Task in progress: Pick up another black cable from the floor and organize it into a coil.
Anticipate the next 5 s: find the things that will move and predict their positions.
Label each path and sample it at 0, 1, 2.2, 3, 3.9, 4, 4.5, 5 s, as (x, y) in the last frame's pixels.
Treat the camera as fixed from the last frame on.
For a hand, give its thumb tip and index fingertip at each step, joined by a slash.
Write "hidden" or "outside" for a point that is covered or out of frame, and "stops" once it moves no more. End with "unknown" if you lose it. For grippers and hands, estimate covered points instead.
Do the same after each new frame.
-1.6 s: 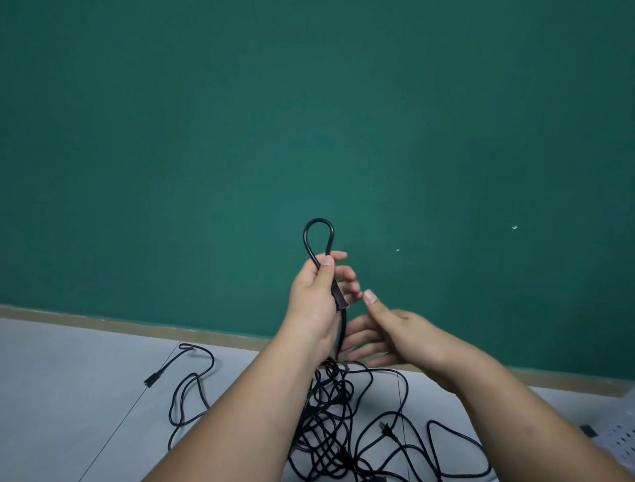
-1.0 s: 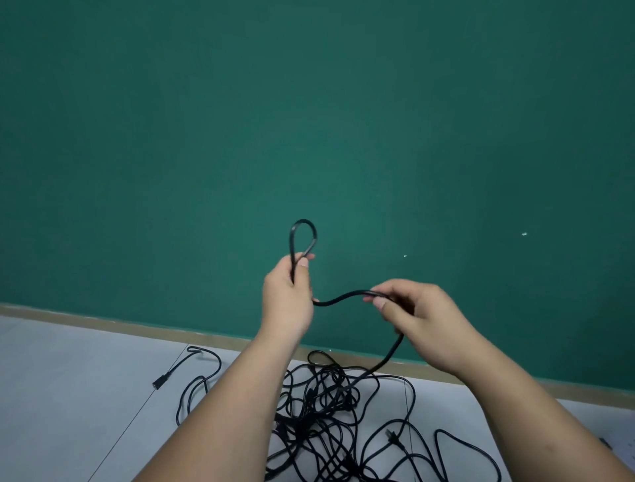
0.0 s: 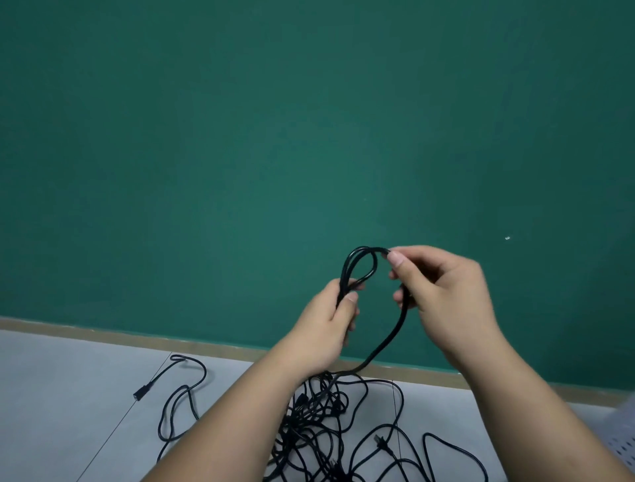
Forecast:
black power cable: (346, 278) (371, 288) (386, 326) (335, 304) (242, 250) (236, 255) (355, 287) (373, 292)
left hand: (349, 294)/(364, 287) (379, 297)/(394, 303) (383, 339)/(391, 345) (334, 274)/(344, 285) (255, 250)/(266, 257) (250, 253)/(262, 260) (360, 286)/(369, 302) (394, 295)/(385, 313)
right hand: (396, 258)/(389, 260) (414, 265)/(397, 252) (384, 291)/(395, 300) (376, 294)/(348, 324) (342, 322)/(341, 334) (345, 354)/(348, 369) (373, 276)/(373, 265) (386, 273)/(394, 260)

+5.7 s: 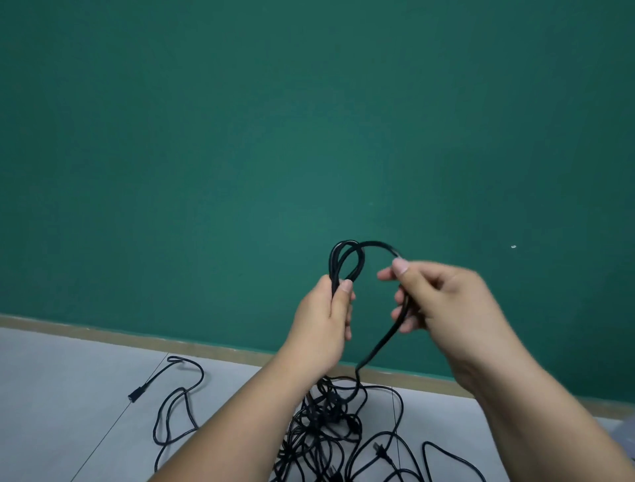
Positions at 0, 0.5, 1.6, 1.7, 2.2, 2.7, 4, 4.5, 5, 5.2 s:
black power cable: (336, 275) (351, 286) (366, 304) (349, 290) (298, 272) (258, 267) (351, 292) (366, 301) (377, 310) (375, 311)
left hand: (347, 281)/(351, 301) (361, 290)/(368, 308) (380, 310)/(382, 322) (366, 294)/(376, 302) (309, 269)/(317, 273) (267, 262)/(275, 264) (358, 299)/(368, 311) (380, 307)/(386, 311) (389, 313)/(394, 319) (396, 316)/(391, 320)
right hand: (399, 265)/(384, 282) (383, 280)/(372, 301) (399, 281)/(377, 286) (391, 289)/(370, 294) (346, 346)/(338, 352) (374, 310)/(365, 322) (403, 285)/(398, 301) (412, 271)/(404, 291) (413, 273)/(410, 285) (408, 278)/(407, 288)

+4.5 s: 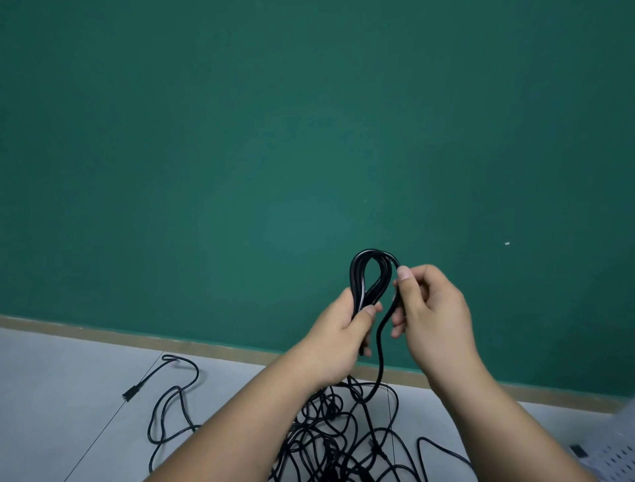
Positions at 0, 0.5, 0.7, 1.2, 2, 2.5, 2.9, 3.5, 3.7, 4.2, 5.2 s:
black power cable: (359, 298) (370, 307) (368, 308) (352, 301) (251, 262) (335, 293) (363, 302) (332, 290) (330, 288) (314, 284) (352, 296)
left hand: (373, 304)/(379, 308) (382, 310)/(387, 316) (388, 313)/(384, 317) (368, 305)/(375, 310) (263, 254)/(264, 269) (346, 295)/(347, 300) (376, 299)/(381, 324) (343, 290)/(343, 308) (341, 289)/(338, 314) (324, 278)/(329, 302) (365, 297)/(376, 298)
right hand: (405, 268)/(397, 288) (406, 270)/(403, 282) (401, 274)/(400, 285) (377, 289)/(377, 267) (347, 349)/(346, 355) (377, 307)/(369, 308) (383, 294)/(406, 294) (386, 318)/(391, 330) (392, 314)/(400, 312) (395, 323)/(392, 313) (389, 288)/(393, 322)

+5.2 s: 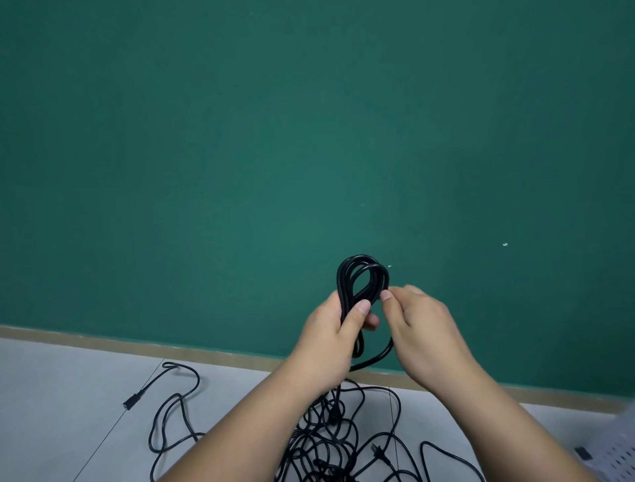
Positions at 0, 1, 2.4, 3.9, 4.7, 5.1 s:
black power cable: (349, 300) (374, 334) (299, 287) (337, 288) (354, 304) (375, 315)
left hand: (363, 301)/(373, 303) (391, 345)/(396, 344) (315, 284)/(317, 295) (353, 289)/(359, 290) (368, 304)/(376, 300) (387, 327)/(395, 325)
right hand: (386, 292)/(390, 326) (387, 288)/(384, 302) (373, 328)/(384, 340) (385, 250)/(381, 253) (379, 271)/(372, 263) (394, 260)/(381, 251)

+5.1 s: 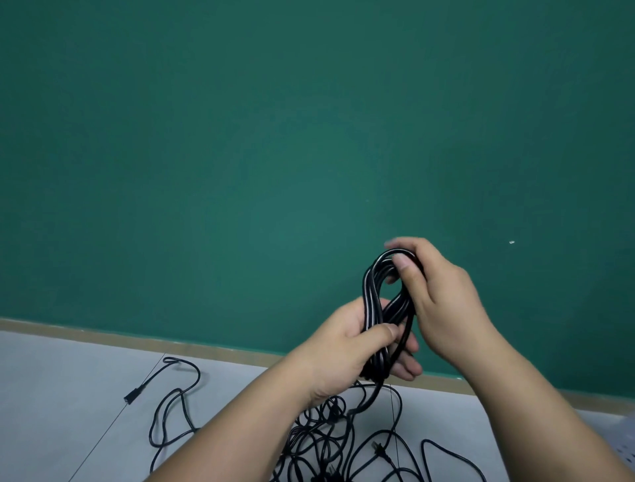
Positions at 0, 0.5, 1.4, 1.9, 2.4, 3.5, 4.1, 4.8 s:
black power cable: (379, 313) (387, 331) (375, 319) (284, 268) (302, 266) (353, 301) (369, 308) (389, 330)
left hand: (392, 326)/(400, 324) (399, 349)/(406, 341) (386, 331)/(388, 332) (302, 265)/(302, 266) (309, 269)/(313, 266) (364, 308)/(366, 306) (383, 315)/(383, 316) (399, 344)/(403, 341)
right hand: (399, 257)/(386, 248) (398, 267)/(384, 278) (404, 263)/(379, 256) (328, 371)/(323, 374) (373, 286)/(365, 282) (376, 293)/(392, 274) (403, 263)/(407, 270) (409, 276)/(399, 285)

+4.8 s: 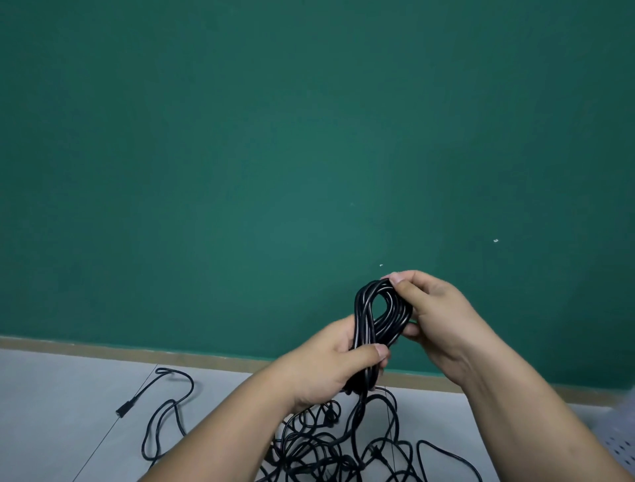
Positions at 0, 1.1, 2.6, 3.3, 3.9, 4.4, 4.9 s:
black power cable: (372, 333) (359, 330) (227, 267) (241, 268) (225, 266) (229, 268) (255, 274)
left hand: (381, 347)/(385, 343) (378, 339)/(371, 353) (243, 257)/(247, 273) (258, 256)/(261, 269) (241, 255)/(247, 270) (242, 257)/(249, 273) (270, 265)/(274, 283)
right hand: (391, 278)/(381, 287) (371, 273)/(352, 288) (414, 309)/(409, 312) (327, 351)/(334, 344) (367, 297)/(359, 302) (393, 322)/(379, 309) (388, 293)/(358, 298)

